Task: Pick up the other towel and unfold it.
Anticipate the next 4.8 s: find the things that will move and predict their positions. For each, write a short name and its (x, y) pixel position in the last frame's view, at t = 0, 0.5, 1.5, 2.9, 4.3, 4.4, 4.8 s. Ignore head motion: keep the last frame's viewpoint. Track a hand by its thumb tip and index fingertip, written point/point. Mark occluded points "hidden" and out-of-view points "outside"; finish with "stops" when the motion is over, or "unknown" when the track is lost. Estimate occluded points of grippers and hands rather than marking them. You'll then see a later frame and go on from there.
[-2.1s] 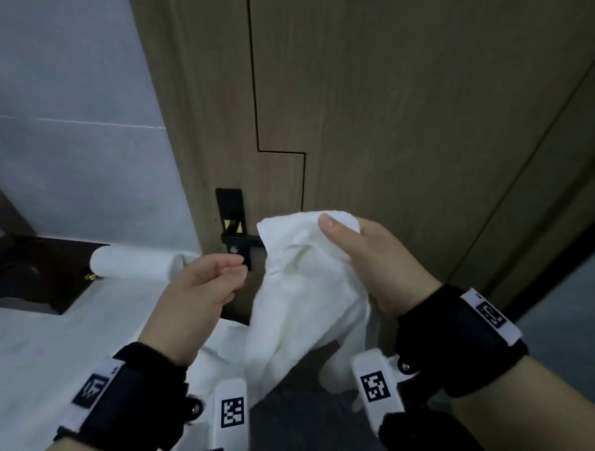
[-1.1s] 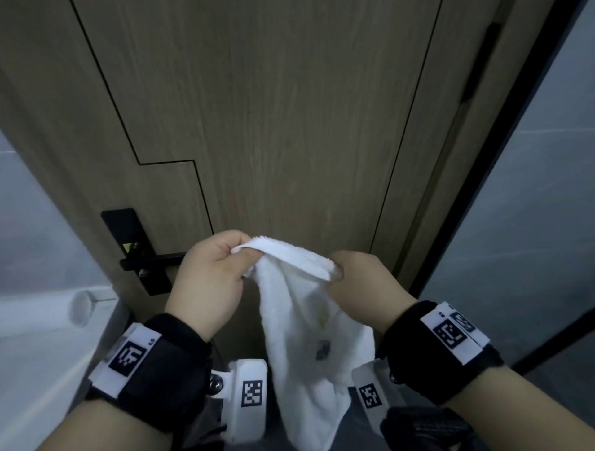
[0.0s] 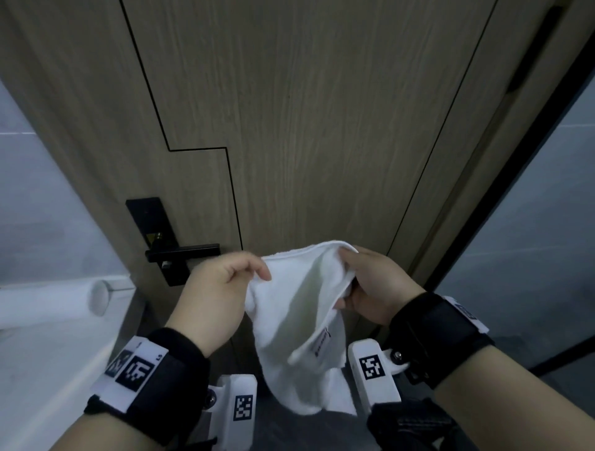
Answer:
white hand towel: (299, 321) (325, 331) (279, 343) (223, 356) (47, 448) (27, 448) outside
left hand: (244, 273)/(269, 281) (333, 344)/(320, 319) (247, 301)/(247, 315) (149, 332)/(159, 321) outside outside outside
right hand: (336, 255)/(320, 257) (343, 244)/(337, 245) (342, 271)/(318, 271) (257, 275)/(252, 269) (75, 335)/(68, 332) (59, 338)/(49, 334) outside

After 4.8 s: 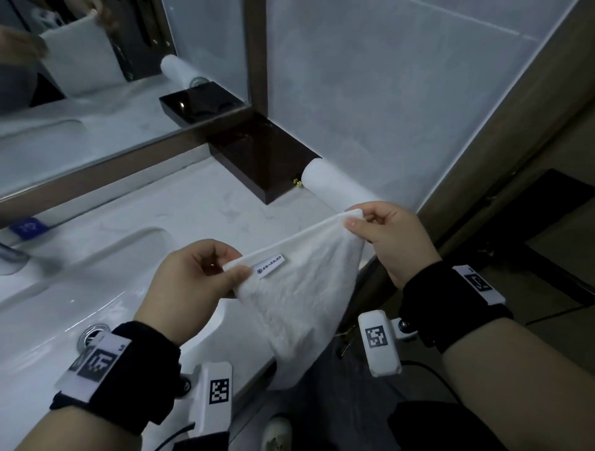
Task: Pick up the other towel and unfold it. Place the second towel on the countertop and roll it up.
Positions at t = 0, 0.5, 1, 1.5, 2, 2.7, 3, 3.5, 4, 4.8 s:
white hand towel: (303, 293) (287, 281) (278, 290) (278, 296) (281, 297) (285, 297) (286, 296) (288, 296) (289, 298) (291, 302)
left hand: (244, 271)/(240, 269) (229, 261)/(223, 260) (216, 274)/(212, 272) (211, 289)/(212, 284) (217, 290)/(226, 288) (223, 285)/(220, 283) (222, 287)/(220, 284) (221, 294)/(225, 291) (217, 304)/(228, 303) (230, 298)/(228, 287)
right hand: (346, 221)/(345, 214) (309, 210)/(310, 206) (285, 223)/(281, 217) (272, 237)/(278, 236) (277, 240)/(270, 235) (281, 238)/(272, 241) (279, 238)/(274, 242) (288, 239)/(281, 246) (297, 242)/(296, 252) (283, 244)/(277, 243)

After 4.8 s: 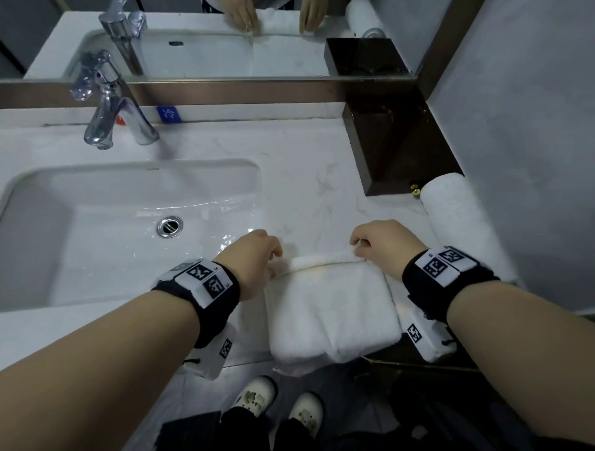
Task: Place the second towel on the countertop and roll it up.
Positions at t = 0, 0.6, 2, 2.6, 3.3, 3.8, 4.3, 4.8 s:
white hand towel: (328, 309) (328, 314) (323, 316) stops
left hand: (274, 266)/(280, 255) (272, 281)/(276, 266) (259, 273)/(272, 280) (269, 275)/(281, 267) (271, 285)/(273, 270) (269, 281)/(275, 277) (289, 271)/(277, 268) (285, 275)/(299, 274)
right hand: (356, 247)/(352, 241) (359, 260)/(352, 253) (363, 270)/(370, 282) (341, 264)/(348, 255) (346, 264)/(347, 258) (370, 270)/(355, 272) (360, 272)/(362, 282) (345, 272)/(342, 262)

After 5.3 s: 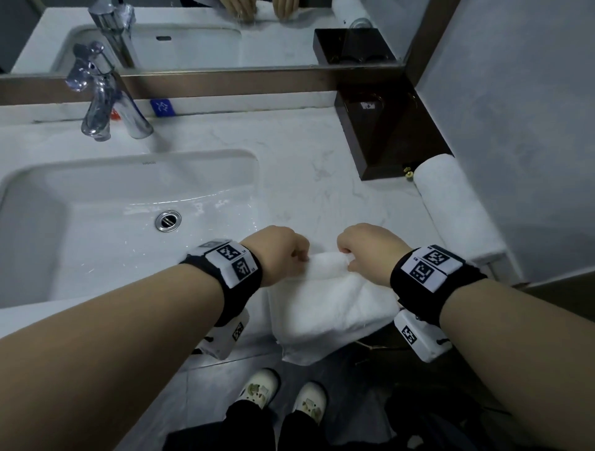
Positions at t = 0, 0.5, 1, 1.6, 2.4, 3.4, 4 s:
left hand: (302, 264)/(303, 263) (293, 247)/(304, 235) (285, 261)/(305, 250) (304, 254)/(304, 241) (289, 239)/(301, 227) (310, 257)/(308, 247) (313, 263)/(308, 248)
right hand: (351, 260)/(350, 255) (354, 243)/(349, 241) (369, 256)/(362, 258) (348, 247)/(353, 237) (357, 234)/(351, 229) (347, 251)/(354, 245) (348, 256)/(349, 244)

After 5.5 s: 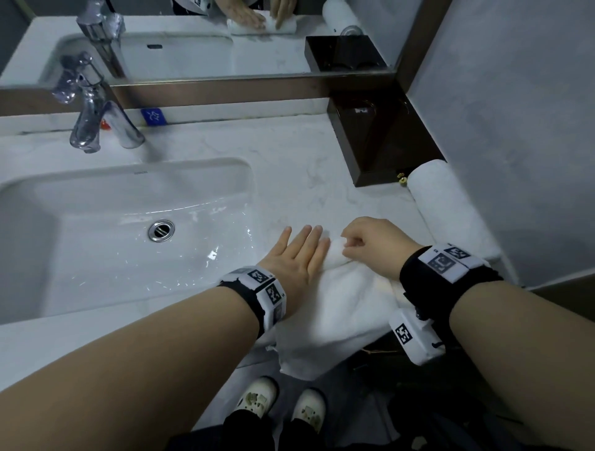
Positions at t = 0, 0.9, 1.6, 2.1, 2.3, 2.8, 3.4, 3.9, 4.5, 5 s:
white hand towel: (333, 300) (330, 304) (321, 295) (323, 294) (324, 295) (326, 295) (332, 301) (327, 304) (327, 296) (326, 303)
left hand: (304, 273)/(323, 234) (306, 272)/(309, 256) (268, 262)/(298, 232) (287, 269)/(308, 221) (295, 257)/(308, 221) (303, 262)/(317, 240) (296, 276)/(324, 258) (312, 271)/(312, 248) (277, 268)/(303, 237) (285, 282)/(316, 232)
right hand: (346, 249)/(352, 251) (349, 263)/(342, 254) (351, 238)/(339, 224) (354, 245)/(346, 234) (359, 240)/(348, 235) (367, 244)/(352, 238) (350, 264)/(340, 244) (352, 269)/(348, 251) (364, 249)/(357, 246) (355, 257)/(362, 258)

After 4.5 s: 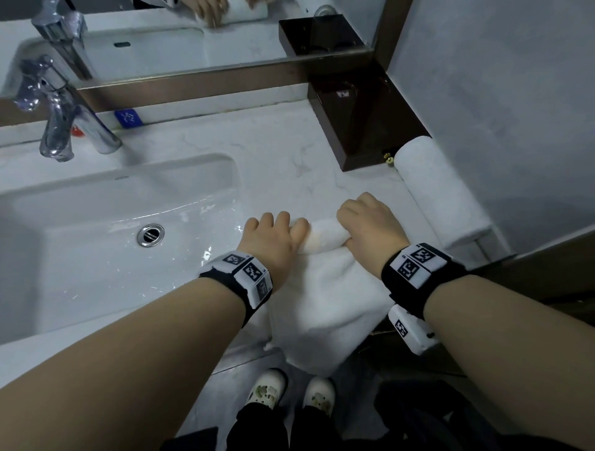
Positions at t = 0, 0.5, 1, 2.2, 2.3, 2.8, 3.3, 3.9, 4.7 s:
white hand towel: (324, 284) (324, 291) (329, 295) (319, 281) (317, 280) (317, 283) (313, 273) (314, 270) (306, 267)
left hand: (271, 261)/(294, 227) (280, 274)/(307, 221) (288, 295)/(311, 237) (261, 254)/(283, 223) (262, 254)/(283, 222) (265, 258)/(292, 213) (270, 220)/(273, 199) (265, 209)/(280, 190) (270, 252)/(250, 256)
right hand: (356, 234)/(349, 231) (348, 242)/(355, 243) (344, 252)/(340, 239) (333, 233)/(331, 211) (329, 223)/(329, 207) (330, 242)/(333, 226) (331, 218)/(333, 206) (331, 209)/(335, 196) (332, 202)/(335, 184)

